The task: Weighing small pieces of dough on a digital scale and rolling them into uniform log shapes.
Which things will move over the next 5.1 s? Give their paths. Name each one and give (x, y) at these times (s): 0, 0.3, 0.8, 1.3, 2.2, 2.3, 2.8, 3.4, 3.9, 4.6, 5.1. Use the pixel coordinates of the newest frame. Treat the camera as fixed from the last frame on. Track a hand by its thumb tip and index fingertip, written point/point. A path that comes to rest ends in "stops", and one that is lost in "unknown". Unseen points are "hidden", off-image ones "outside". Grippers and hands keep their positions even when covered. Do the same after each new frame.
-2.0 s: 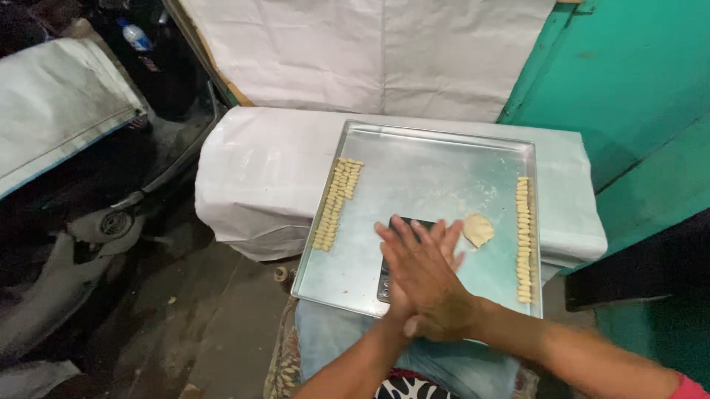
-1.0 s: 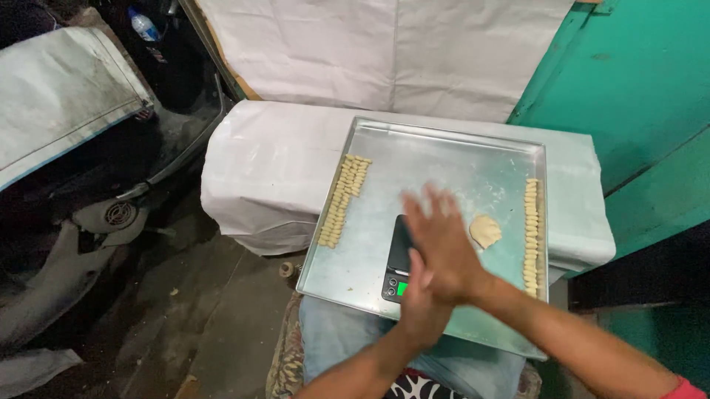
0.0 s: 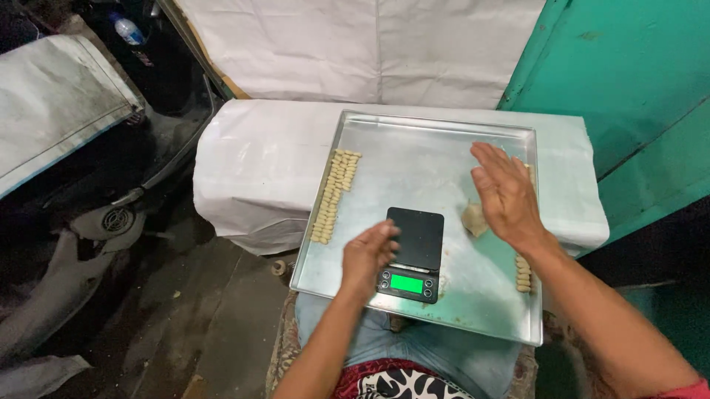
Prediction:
small dough piece: (366, 215) (342, 203) (343, 199) stops
small dough piece: hidden hidden hidden hidden hidden (486, 221) (436, 224) (413, 224) (419, 229) (404, 241) (406, 241)
left hand: (385, 230)/(388, 224) (352, 207)/(345, 194) (346, 191)/(347, 190) (357, 221)/(356, 209) (365, 261)/(368, 256) (365, 260)/(368, 256) (365, 260)/(368, 256) (385, 249)/(388, 239) (418, 235)/(420, 232) (398, 245)/(396, 238) (400, 247)/(407, 240)
right hand: (474, 173)/(470, 149) (478, 169)/(482, 152) (485, 176)/(494, 165) (483, 214)/(487, 205) (482, 214)/(486, 213) (481, 211)/(485, 210) (441, 226)/(435, 218) (440, 217)/(433, 209) (425, 238)/(421, 227) (413, 249)/(408, 235) (411, 248)/(407, 243)

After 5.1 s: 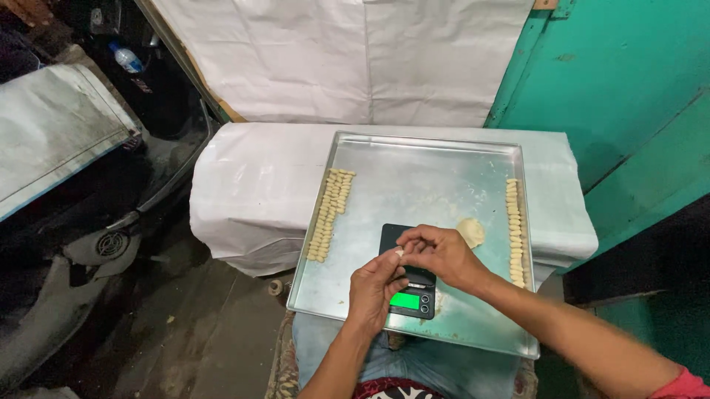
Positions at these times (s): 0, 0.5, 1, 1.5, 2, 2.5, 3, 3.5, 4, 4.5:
left hand: (393, 258)/(400, 252) (385, 259)/(393, 246) (397, 270)/(394, 243) (398, 271)/(401, 245) (408, 277)/(434, 258) (394, 269)/(415, 234) (386, 278)/(428, 247) (415, 301)/(424, 267) (397, 243)/(442, 231) (363, 242)/(402, 222)
right hand: (404, 259)/(400, 254) (398, 267)/(383, 253) (401, 278)/(387, 266) (401, 279)/(387, 269) (403, 299)/(382, 233) (391, 363)/(367, 284) (401, 331)/(386, 259) (426, 327)/(399, 242) (412, 250)/(405, 195) (404, 272)/(396, 261)

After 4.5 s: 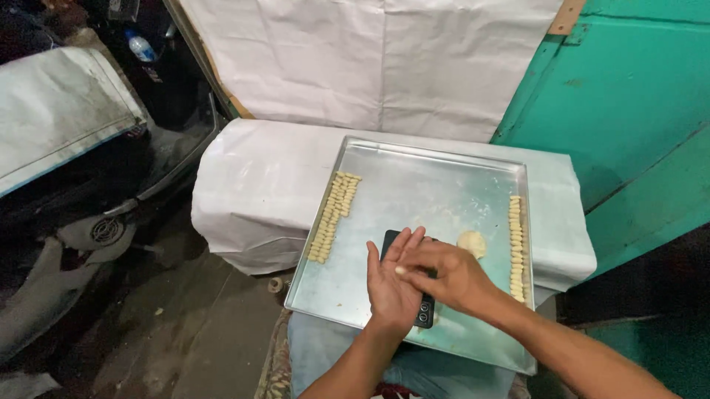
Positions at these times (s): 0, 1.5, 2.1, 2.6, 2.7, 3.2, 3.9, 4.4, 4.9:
large lump of dough: (472, 243) (470, 247) (459, 248) hidden hidden hidden (443, 246) hidden hidden
small dough piece: (401, 270) hidden hidden (341, 218) stops
left hand: (370, 246)/(409, 229) (346, 220)/(345, 221) (351, 226)/(344, 215) (361, 297)/(356, 283) (360, 297)/(355, 284) (354, 298)/(352, 288) (357, 298)/(355, 291) (365, 299)/(363, 300) (366, 302)/(363, 302)
right hand: (409, 279)/(402, 267) (471, 227)/(472, 225) (455, 236)/(458, 221) (446, 228)/(459, 238) (448, 219)/(462, 234) (437, 220)/(441, 208) (443, 252)/(452, 238) (450, 212)/(472, 194) (452, 197)/(464, 182)

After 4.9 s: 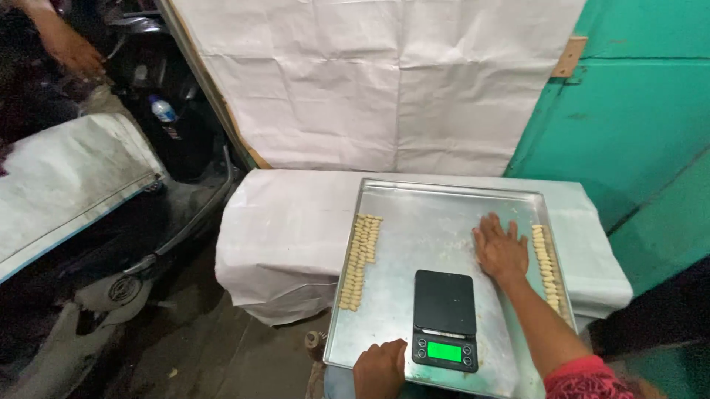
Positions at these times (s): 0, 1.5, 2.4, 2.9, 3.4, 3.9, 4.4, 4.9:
large lump of dough: hidden (471, 257) (492, 286) (497, 274) (495, 276) stops
small dough piece: hidden hidden hidden hidden hidden hidden (507, 306) (504, 324)
right hand: (478, 234)/(487, 218) (468, 231)/(481, 212) (500, 302)/(502, 280) (519, 286)/(524, 283) (510, 302)/(522, 292) (505, 303)/(513, 296) (510, 311)/(511, 301) (502, 330)/(510, 319)

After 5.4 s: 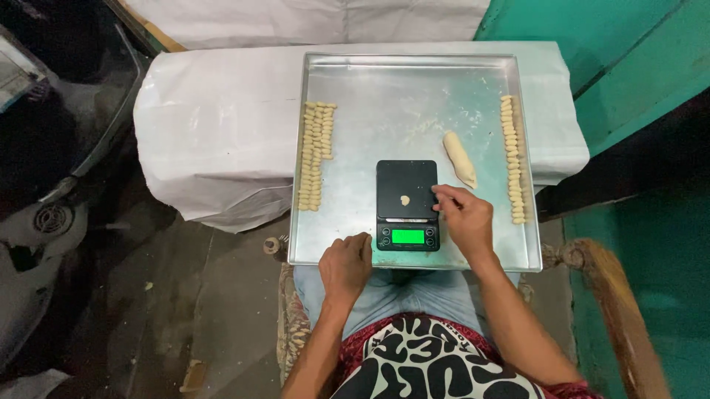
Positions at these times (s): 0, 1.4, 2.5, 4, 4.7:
small dough piece: (405, 201) (394, 251) (393, 251) (395, 254) hidden
left hand: (369, 236)/(367, 235) (387, 252)/(392, 249) (388, 253)/(388, 245) (403, 252)/(409, 242) (400, 248)/(407, 239)
right hand: (441, 198)/(435, 189) (402, 258)/(398, 247) (398, 257)/(399, 245) (398, 250)/(398, 268) (402, 250)/(393, 246)

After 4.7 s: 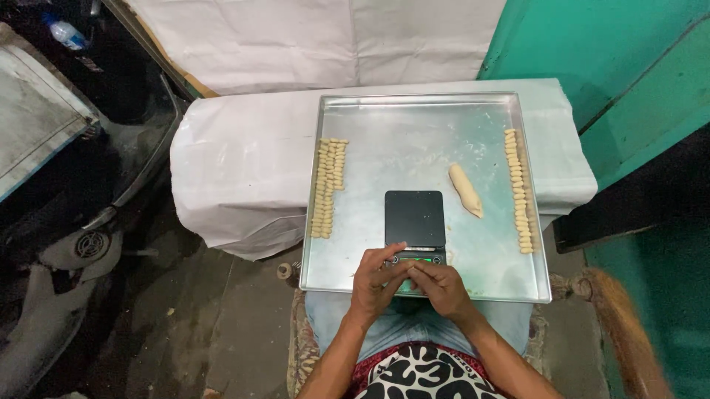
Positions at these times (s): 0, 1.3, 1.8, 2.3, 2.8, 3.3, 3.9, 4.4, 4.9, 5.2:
right hand: (412, 272)/(403, 268) (424, 261)/(420, 248) (421, 267)/(421, 256) (422, 264)/(423, 254) (423, 264)/(424, 251) (423, 261)/(426, 251) (428, 264)/(430, 253) (428, 267)/(426, 259) (429, 270)/(427, 263) (425, 275)/(425, 271)

